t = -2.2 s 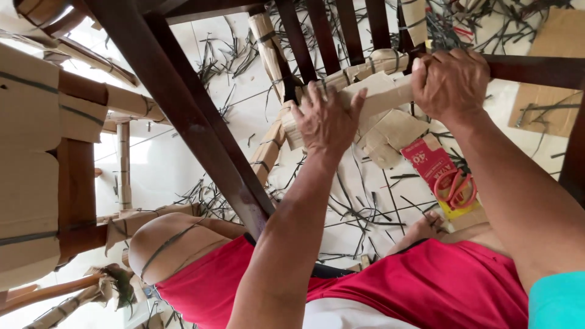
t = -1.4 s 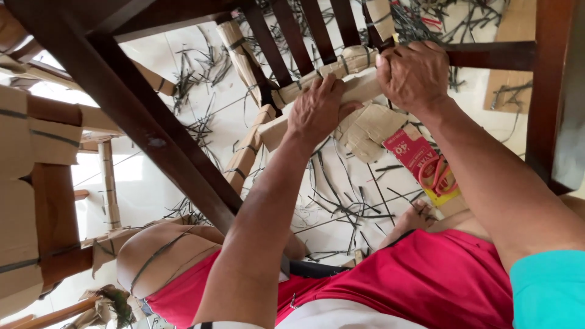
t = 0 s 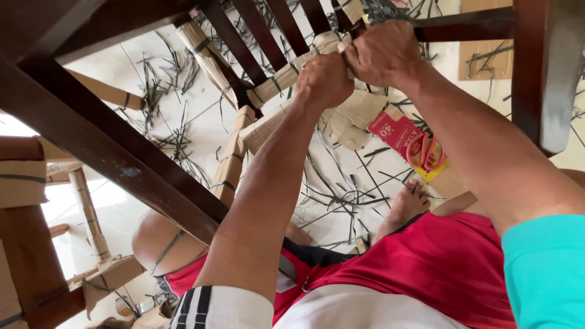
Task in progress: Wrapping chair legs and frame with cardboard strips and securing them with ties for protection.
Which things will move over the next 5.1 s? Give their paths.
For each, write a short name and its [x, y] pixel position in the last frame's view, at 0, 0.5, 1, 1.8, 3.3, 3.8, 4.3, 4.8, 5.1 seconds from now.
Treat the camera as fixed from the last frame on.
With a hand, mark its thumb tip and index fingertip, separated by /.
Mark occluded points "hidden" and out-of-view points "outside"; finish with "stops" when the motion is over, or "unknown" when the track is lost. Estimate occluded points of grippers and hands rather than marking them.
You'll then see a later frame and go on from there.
long folded cardboard strip: [315, 96] [316, 90] [326, 84] [330, 83] [317, 98] [316, 101] [319, 97] [317, 99] [311, 100]
black tie strip: hidden hidden hidden [371, 82] [438, 41] [426, 71] [414, 101] [418, 65] [400, 50]
left hand: [341, 75]/[340, 79] [358, 82]/[345, 84] [340, 77]/[366, 47] [362, 44]/[351, 64] [386, 58]/[391, 48] [386, 61]/[392, 45] [391, 58]/[408, 30] [392, 64]/[400, 55] [385, 60]/[382, 60]
right hand: [346, 42]/[372, 64] [350, 38]/[368, 60] [361, 83]/[380, 57] [365, 84]/[366, 83] [487, 12]/[458, 36] [444, 101]/[459, 94] [431, 124]/[437, 114] [436, 76]/[422, 81] [423, 36]/[413, 40]

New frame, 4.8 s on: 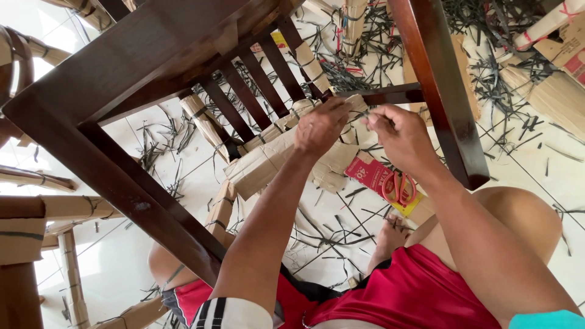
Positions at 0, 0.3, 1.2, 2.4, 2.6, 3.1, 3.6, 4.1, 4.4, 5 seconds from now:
long folded cardboard strip: [291, 146] [287, 148] [286, 144] [286, 139] [286, 144] [282, 144] [282, 141] [282, 147] [284, 146] [308, 132]
black tie strip: [361, 114] [348, 104] [346, 106] [334, 120] [334, 124] [329, 122] [326, 121] [334, 120] [332, 120] [339, 113]
left hand: [347, 114]/[352, 107] [340, 111]/[339, 111] [341, 107]/[344, 103] [336, 120]/[338, 121] [338, 122]/[339, 121] [335, 119]/[336, 118] [334, 119]/[336, 115] [330, 112]/[335, 106] [330, 111]/[337, 101] [330, 104]/[319, 107]
right hand: [375, 121]/[367, 125] [362, 93]/[356, 96] [369, 95]/[363, 104] [344, 126]/[342, 132] [343, 126]/[341, 132] [340, 124]/[337, 128] [351, 111]/[344, 121] [347, 115]/[337, 105] [343, 111]/[337, 108] [360, 120]/[361, 123]

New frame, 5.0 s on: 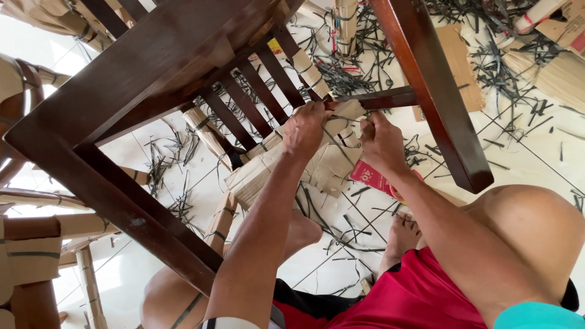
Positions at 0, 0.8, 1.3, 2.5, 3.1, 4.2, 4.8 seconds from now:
left hand: [331, 110]/[321, 114] [312, 77]/[319, 102] [330, 93]/[322, 112] [335, 136]/[325, 124] [332, 136]/[333, 107] [325, 107]/[331, 117] [338, 113]/[339, 113]
right hand: [362, 125]/[362, 128] [366, 117]/[364, 126] [352, 141]/[350, 148] [360, 121]/[351, 123] [354, 111]/[343, 119] [343, 124]/[338, 133] [353, 116]/[343, 129]

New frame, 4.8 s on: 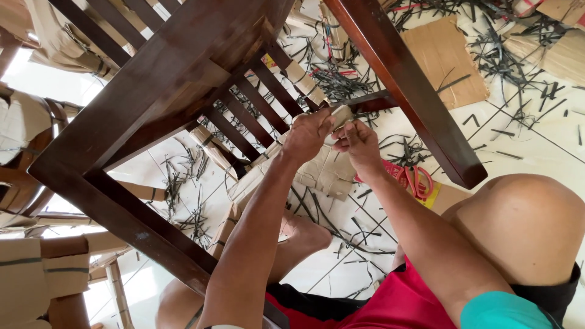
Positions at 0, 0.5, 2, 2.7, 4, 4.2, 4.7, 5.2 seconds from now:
left hand: [333, 119]/[335, 119] [338, 133]/[339, 132] [329, 133]/[326, 114] [330, 130]/[321, 112] [333, 130]/[333, 124] [324, 123]/[327, 123] [318, 116]/[318, 125] [335, 138]/[335, 148]
right hand: [349, 121]/[340, 133] [347, 123]/[344, 129] [338, 134]/[336, 132] [338, 129]/[333, 132] [339, 123]/[334, 127] [341, 126]/[337, 130] [342, 145]/[337, 149] [346, 171]/[338, 173]

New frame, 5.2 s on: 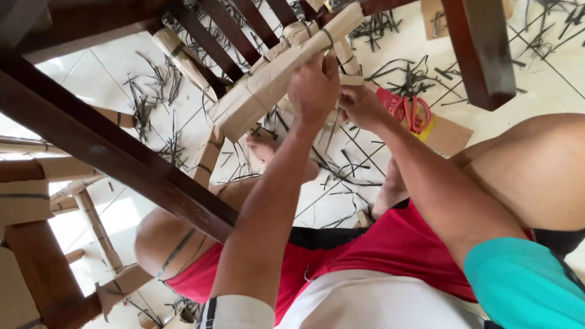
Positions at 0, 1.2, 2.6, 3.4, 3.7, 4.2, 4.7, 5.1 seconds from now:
black tie strip: [328, 41] [324, 30] [322, 24] [327, 23] [327, 23] [327, 23] [324, 29] [317, 30]
red-handled scissors: [410, 108] [405, 104] [386, 73] [373, 75] [375, 71] [372, 69] [354, 63] [368, 73]
left hand: [328, 55]/[327, 68] [324, 53]/[333, 49] [313, 57]/[321, 55] [330, 60]/[331, 63] [329, 59]/[331, 64] [331, 59]/[331, 67] [332, 61]/[332, 67] [310, 85]/[331, 82]
right hand: [339, 100]/[330, 102] [402, 112]/[417, 99] [392, 87]/[388, 70] [379, 98]/[379, 67] [384, 101]/[386, 62] [379, 98]/[388, 63] [362, 85]/[369, 58] [373, 85]/[379, 62]

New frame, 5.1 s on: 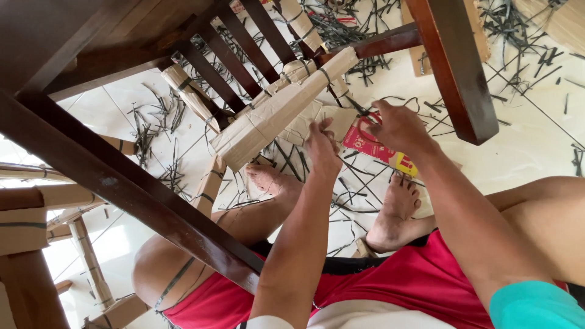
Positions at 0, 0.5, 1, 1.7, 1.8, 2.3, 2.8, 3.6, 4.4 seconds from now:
red-handled scissors: [366, 115] [383, 144] [394, 151] stops
black tie strip offcut: [321, 130] [326, 122] [329, 121] [317, 114] [317, 114] [301, 115] [311, 123] [282, 102] [290, 111]
left hand: [311, 123]/[330, 121] [324, 126]/[330, 123] [310, 94]/[307, 81] [306, 119]/[291, 114] [305, 119]/[289, 114] [287, 117]/[284, 112] [310, 115]/[288, 94] [292, 100]/[291, 100] [292, 110]/[283, 110]
right hand: [371, 126]/[376, 106] [374, 134]/[376, 130] [336, 120]/[328, 128] [317, 123]/[308, 130] [316, 123]/[308, 125] [304, 101]/[305, 115] [306, 109]/[310, 115] [293, 122]/[303, 121] [298, 108]/[291, 118]

